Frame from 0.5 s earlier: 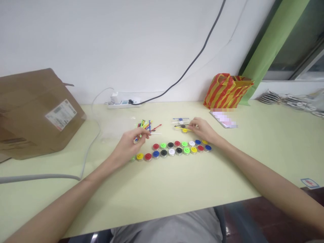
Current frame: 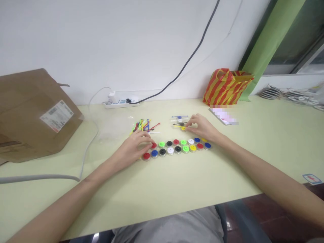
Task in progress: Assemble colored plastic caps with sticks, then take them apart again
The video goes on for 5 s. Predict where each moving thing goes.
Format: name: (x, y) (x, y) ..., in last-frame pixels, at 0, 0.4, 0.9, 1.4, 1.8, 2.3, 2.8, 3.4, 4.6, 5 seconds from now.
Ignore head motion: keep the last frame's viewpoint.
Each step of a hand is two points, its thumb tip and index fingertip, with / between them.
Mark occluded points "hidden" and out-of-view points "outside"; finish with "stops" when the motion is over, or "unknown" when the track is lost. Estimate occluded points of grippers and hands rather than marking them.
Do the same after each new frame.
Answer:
red plastic cap: (153, 145) (153, 145) (153, 145) (154, 144) (138, 130) (131, 127) (132, 127) (130, 127) (129, 125) (128, 126)
red plastic stick: (155, 126) (155, 126) (155, 126) (155, 126) (155, 126) (155, 126) (153, 126) (131, 128) (131, 125) (127, 127)
left hand: (153, 145)/(156, 146) (155, 146)/(156, 147) (156, 146)/(158, 147) (156, 147)/(156, 147) (144, 133)/(140, 129) (140, 129)/(138, 127) (141, 128)/(140, 127) (142, 128)/(141, 127) (135, 123)/(139, 125) (136, 124)/(138, 126)
right hand: (184, 128)/(186, 129) (185, 126)/(187, 127) (182, 126)/(184, 127) (182, 125)/(188, 126) (179, 121)/(182, 124) (146, 126)/(145, 127) (156, 126)/(155, 128) (136, 127)/(137, 127) (135, 124)/(137, 122) (135, 125)/(138, 122)

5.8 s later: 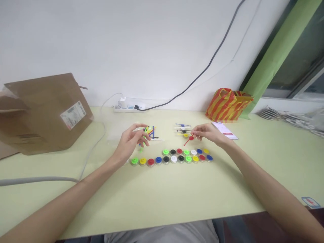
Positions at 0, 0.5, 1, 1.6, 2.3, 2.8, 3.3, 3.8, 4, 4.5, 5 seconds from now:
green plastic cap: (166, 152) (166, 152) (166, 152) (154, 150) (137, 126) (135, 125) (132, 123) (149, 134) (156, 140) (160, 144) (164, 148)
green plastic stick: (142, 147) (142, 147) hidden hidden hidden hidden (144, 132) (150, 133) (157, 135) (156, 141) (157, 146)
left hand: (146, 129)/(148, 127) (143, 127)/(146, 126) (157, 147)/(162, 149) (156, 152)/(154, 151) (144, 127)/(139, 123) (143, 125)/(140, 124) (139, 123)/(137, 122) (155, 137)/(152, 134) (162, 145)/(161, 139) (166, 150)/(165, 147) (169, 152)/(168, 150)
right hand: (192, 132)/(192, 135) (195, 137)/(195, 139) (188, 137)/(190, 137) (178, 133)/(176, 134) (148, 141)/(145, 143) (147, 141)/(145, 144) (146, 126)/(146, 127) (156, 125)/(160, 123) (163, 137)/(165, 136) (166, 144)/(161, 146) (166, 147)/(160, 146)

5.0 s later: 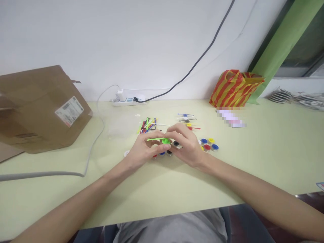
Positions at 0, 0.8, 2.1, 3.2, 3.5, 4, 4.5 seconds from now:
green plastic cap: (166, 141) (181, 122) (172, 130) hidden hidden hidden hidden
green plastic stick: (157, 139) (179, 121) (165, 132) hidden hidden hidden hidden
black plastic cap: (176, 143) (176, 143) (176, 143) (176, 141) (175, 137) (139, 118) (141, 125)
left hand: (171, 145)/(170, 143) (159, 130)/(163, 138) (167, 139)/(167, 134) (160, 135)/(164, 138) (156, 129)/(159, 130) (139, 117)/(141, 118) (144, 119)/(141, 120)
right hand: (168, 139)/(162, 139) (178, 124)/(180, 125) (175, 128)/(173, 133) (176, 140)/(175, 143) (174, 136)/(173, 140) (147, 117)/(144, 119) (154, 127)/(154, 129)

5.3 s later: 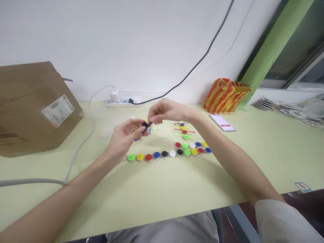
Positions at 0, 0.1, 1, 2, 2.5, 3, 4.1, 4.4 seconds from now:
black plastic cap: (145, 125) (146, 127) (148, 127) (167, 141) (167, 143) stops
black plastic stick: (143, 130) (143, 132) (148, 129) (190, 119) (188, 122) (183, 128) (182, 124) (182, 124)
clear plastic bag: (114, 125) (114, 125) (114, 125) (114, 125) (114, 125) (114, 125) (115, 117) (131, 116)
left hand: (147, 127)/(146, 123) (149, 128)/(147, 123) (150, 131)/(148, 125) (171, 147)/(174, 142) (168, 146)/(170, 144) (172, 148)/(169, 145) (109, 117)/(113, 113) (125, 127)/(135, 123)
right hand: (151, 122)/(151, 123) (147, 125)/(148, 127) (154, 119)/(155, 121) (198, 119)/(200, 122) (198, 121)/(199, 124) (190, 128)/(191, 130) (201, 114)/(197, 113) (187, 118)/(182, 111)

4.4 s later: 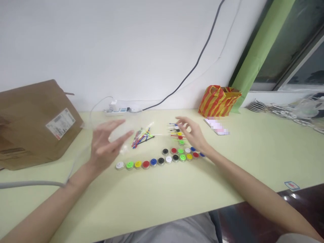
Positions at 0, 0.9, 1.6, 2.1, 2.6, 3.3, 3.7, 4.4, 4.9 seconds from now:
clear plastic bag: (129, 126) (141, 133) (140, 141) (139, 140) (137, 143) (138, 151) (139, 153) (144, 140) (142, 140)
left hand: (124, 137)/(132, 133) (138, 142)/(145, 138) (134, 141)/(140, 143) (134, 139)/(141, 141) (137, 141)/(142, 143) (144, 149)/(139, 128) (154, 164)/(156, 139) (138, 148)/(141, 127) (135, 147)/(139, 126)
right hand: (181, 125)/(177, 119) (169, 140)/(164, 132) (165, 152)/(162, 128) (166, 149)/(162, 129) (164, 148)/(162, 147) (163, 160)/(151, 137) (162, 164)/(150, 134) (179, 136)/(177, 136) (188, 145)/(191, 145)

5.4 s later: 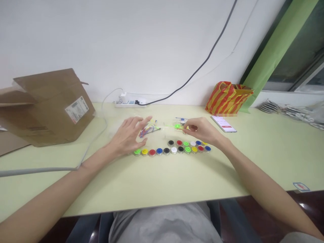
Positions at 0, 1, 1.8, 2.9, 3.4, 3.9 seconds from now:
yellow cap with yellow stick: (185, 128) (185, 128) hidden (184, 126) (169, 131) (154, 136)
red plastic cap: (186, 131) (185, 131) (169, 129) hidden hidden hidden
red plastic stick: (188, 130) (186, 130) (167, 130) (145, 136) stops
clear plastic bag: (147, 131) (148, 128) (153, 134) (149, 131) (150, 132) (151, 137)
left hand: (145, 137)/(151, 117) (145, 134)/(148, 113) (153, 140)/(154, 115) (144, 137)/(148, 116) (147, 138)/(150, 117) (156, 143)/(161, 124)
right hand: (184, 131)/(187, 134) (193, 133)/(194, 133) (181, 129)/(178, 133) (194, 125)/(191, 129) (182, 127)/(176, 130) (168, 139)/(168, 146)

